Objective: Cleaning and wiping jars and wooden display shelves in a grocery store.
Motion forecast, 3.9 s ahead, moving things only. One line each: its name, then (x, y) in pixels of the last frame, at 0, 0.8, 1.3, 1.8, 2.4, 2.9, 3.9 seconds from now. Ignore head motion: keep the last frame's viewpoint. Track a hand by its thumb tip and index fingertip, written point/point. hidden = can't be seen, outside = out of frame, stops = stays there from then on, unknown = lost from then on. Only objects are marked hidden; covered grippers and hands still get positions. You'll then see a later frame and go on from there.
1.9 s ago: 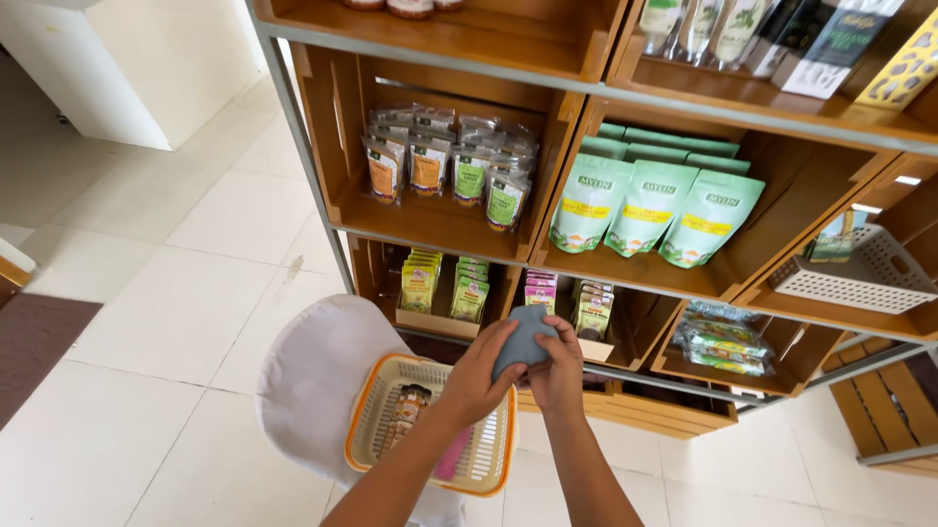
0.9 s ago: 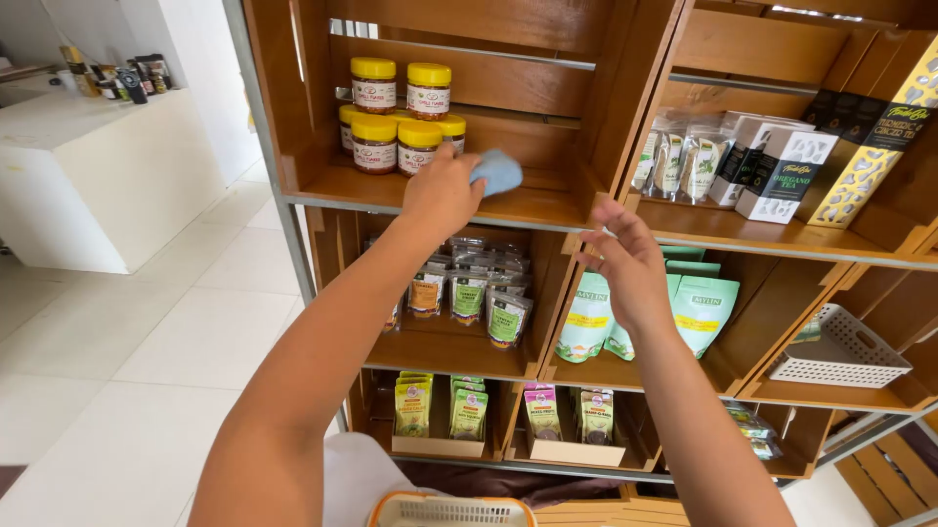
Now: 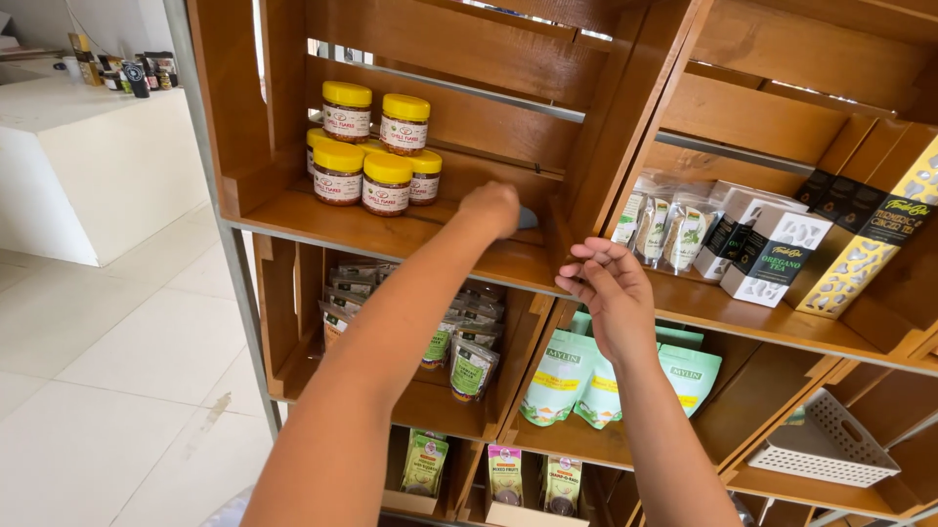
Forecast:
blue cloth: (525, 218) (529, 179) (555, 199) (549, 195) (538, 253) (665, 20) (571, 189)
left hand: (507, 219)/(506, 206) (524, 185)/(535, 168) (552, 207)/(551, 207) (553, 162)/(551, 161) (564, 239)/(548, 245) (636, 48)/outside (566, 203)/(577, 173)
right hand: (593, 263)/(589, 244) (598, 267)/(603, 252) (591, 267)/(595, 257) (592, 272)/(598, 258) (590, 277)/(601, 264) (596, 269)/(610, 249) (603, 258)/(613, 220)

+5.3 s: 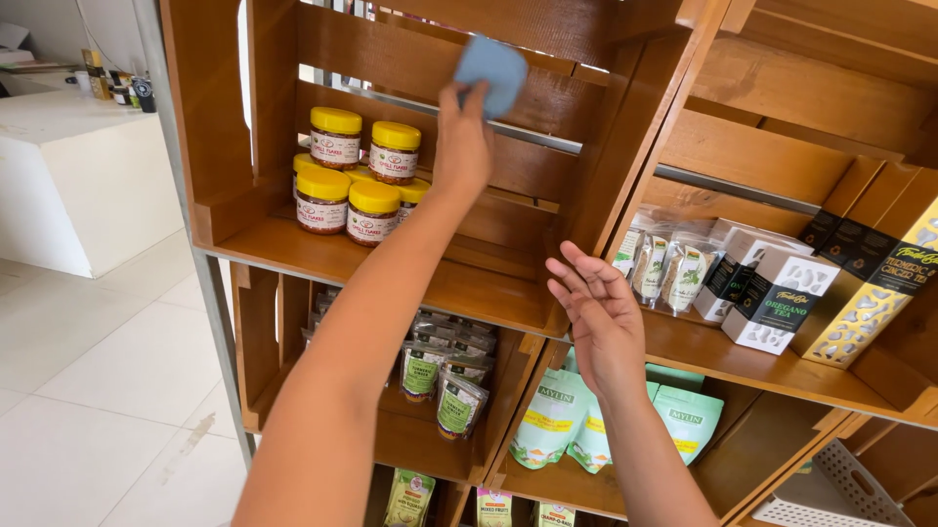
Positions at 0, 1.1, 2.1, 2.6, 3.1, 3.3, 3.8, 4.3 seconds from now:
blue cloth: (491, 75) (647, 25) outside (743, 49) (595, 288) (583, 271) (557, 289) (356, 246)
left hand: (483, 135)/(492, 91) (601, 65)/(647, 11) outside (657, 95)/(758, 26) (541, 308)/(591, 297) (544, 299)/(586, 278) (518, 320)/(528, 312) (310, 320)/(337, 275)
right hand: (577, 299)/(579, 261) (584, 295)/(585, 264) (653, 267)/(671, 221) (636, 306)/(642, 279) (633, 340)/(644, 331) (609, 343)/(617, 335) (569, 368)/(576, 360) (501, 421)/(509, 410)

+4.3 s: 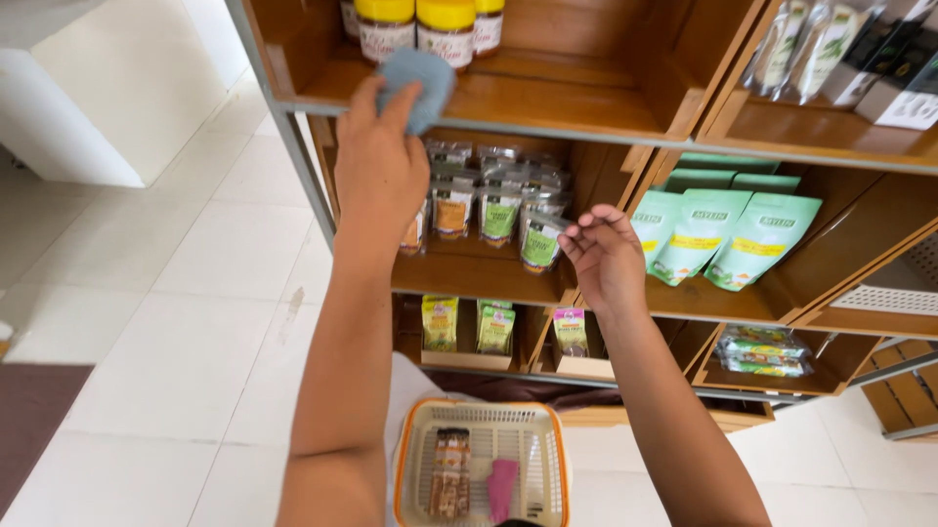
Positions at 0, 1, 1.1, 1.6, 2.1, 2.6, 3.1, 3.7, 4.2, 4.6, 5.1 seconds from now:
blue cloth: (416, 88) (515, 411) (508, 427) (488, 448) (514, 420) (511, 427) stops
pink cloth: (501, 487) (501, 487) (501, 487) (501, 487) (498, 469) (492, 428) (422, 446) (429, 440) (478, 424) (536, 443) (598, 415)
tall black-lidded snack jar: (460, 471) (460, 471) (460, 471) (460, 471) (460, 471) (460, 471) (457, 445) (466, 431) (498, 441) (540, 457) (589, 442)
left hand: (417, 150)/(433, 99) (536, 424)/(517, 391) (525, 437)/(505, 409) (482, 448)/(481, 425) (497, 411)/(499, 391) (491, 431)/(479, 417) (428, 440)/(408, 436) (429, 439)/(416, 424) (475, 436)/(474, 412) (539, 457)/(528, 425) (595, 423)/(584, 388)
right hand: (593, 226)/(601, 213) (537, 410)/(534, 403) (529, 422)/(526, 415) (522, 471)/(519, 465) (502, 458)/(514, 457) (494, 437)/(492, 436) (439, 451)/(462, 441) (449, 445)/(453, 437) (482, 458)/(494, 421) (550, 453)/(537, 432) (611, 451)/(589, 427)

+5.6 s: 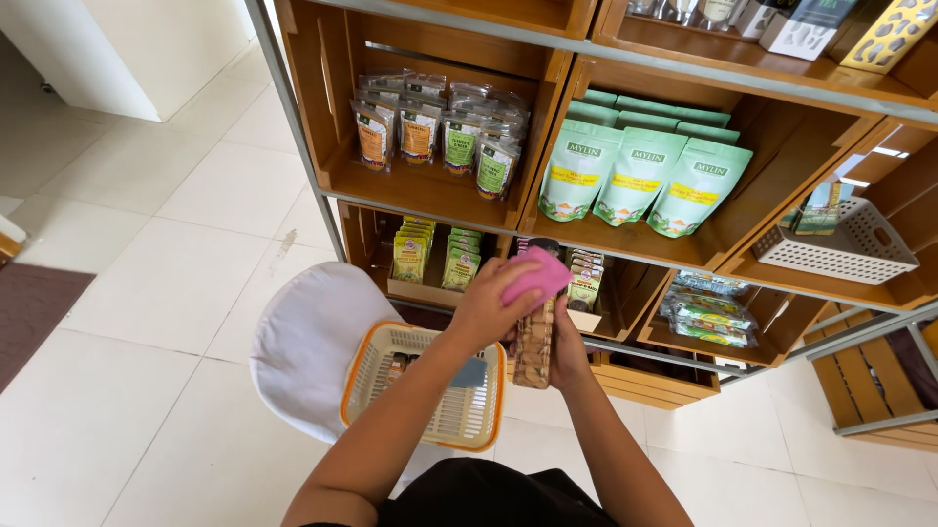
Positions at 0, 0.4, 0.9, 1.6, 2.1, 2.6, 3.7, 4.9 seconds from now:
pink cloth: (535, 277) (560, 307) (537, 315) (461, 224) (446, 162) (440, 199) (450, 282) (430, 214)
tall black-lidded snack jar: (535, 321) (557, 292) (562, 266) (468, 252) (458, 258) (476, 279) (494, 249) (442, 259)
left hand: (537, 296)/(535, 265) (561, 331)/(564, 298) (530, 334)/(542, 309) (460, 245)/(471, 217) (447, 181)/(450, 153) (454, 188)/(470, 179) (443, 302)/(463, 284) (438, 214)/(447, 194)
right hand: (565, 298)/(521, 307) (568, 289)/(542, 289) (567, 265)/(544, 268) (498, 250)/(477, 251) (487, 262)/(479, 255) (474, 299)/(491, 273) (522, 255)/(502, 254) (481, 258)/(458, 257)

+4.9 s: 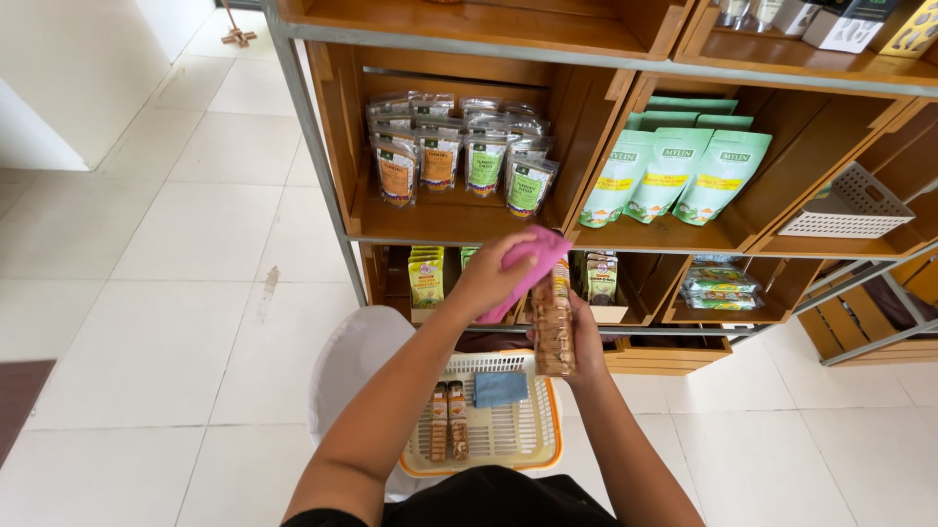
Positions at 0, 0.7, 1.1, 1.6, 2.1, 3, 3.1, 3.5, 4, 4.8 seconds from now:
pink cloth: (531, 263) (547, 311) (570, 293) (634, 45) outside outside outside outside (578, 270) (497, 380)
tall black-lidded snack jar: (553, 310) (660, 243) (707, 209) outside outside outside outside outside hidden hidden
left hand: (535, 262)/(536, 237) (557, 300)/(550, 272) (571, 269)/(574, 249) (632, 70)/(652, 16) outside (504, 15)/outside (508, 4)/outside (548, 19)/outside (585, 278)/(565, 247) (500, 395)/(487, 364)
right hand: (570, 295)/(540, 295) (662, 250)/(646, 226) (681, 221)/(684, 188) (698, 14)/outside outside outside outside (575, 30)/outside (590, 280)/(574, 276) (507, 385)/(502, 379)

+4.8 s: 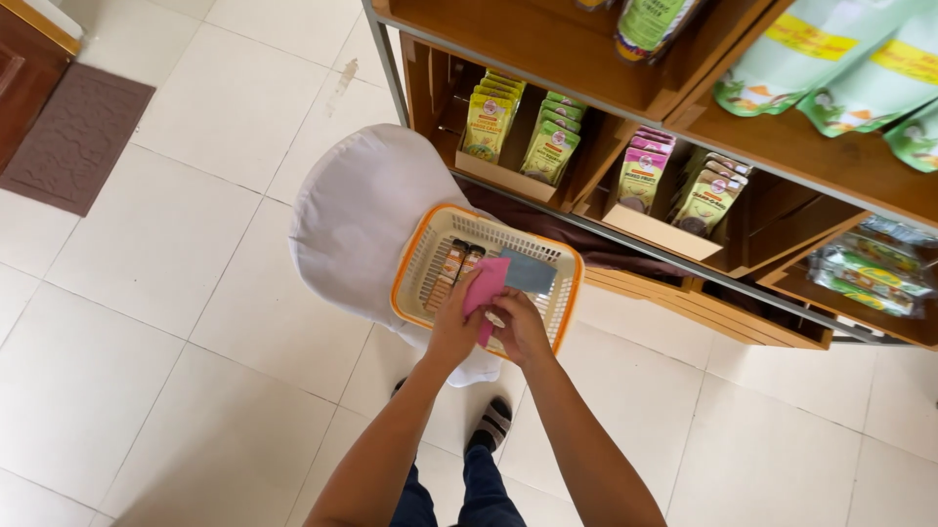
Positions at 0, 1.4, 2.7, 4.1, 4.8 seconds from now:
pink cloth: (487, 288) (442, 262) (541, 329) (511, 332) (483, 197)
tall black-lidded snack jar: (467, 268) (480, 269) (588, 357) (587, 215) (528, 209)
left hand: (479, 309)/(478, 268) (442, 272)/(436, 251) (546, 353)/(540, 290) (484, 362)/(528, 326) (466, 229)/(502, 173)
right hand: (500, 296)/(499, 287) (464, 288)/(476, 277) (573, 373)/(591, 322) (602, 218)/(588, 199) (562, 206)/(533, 184)

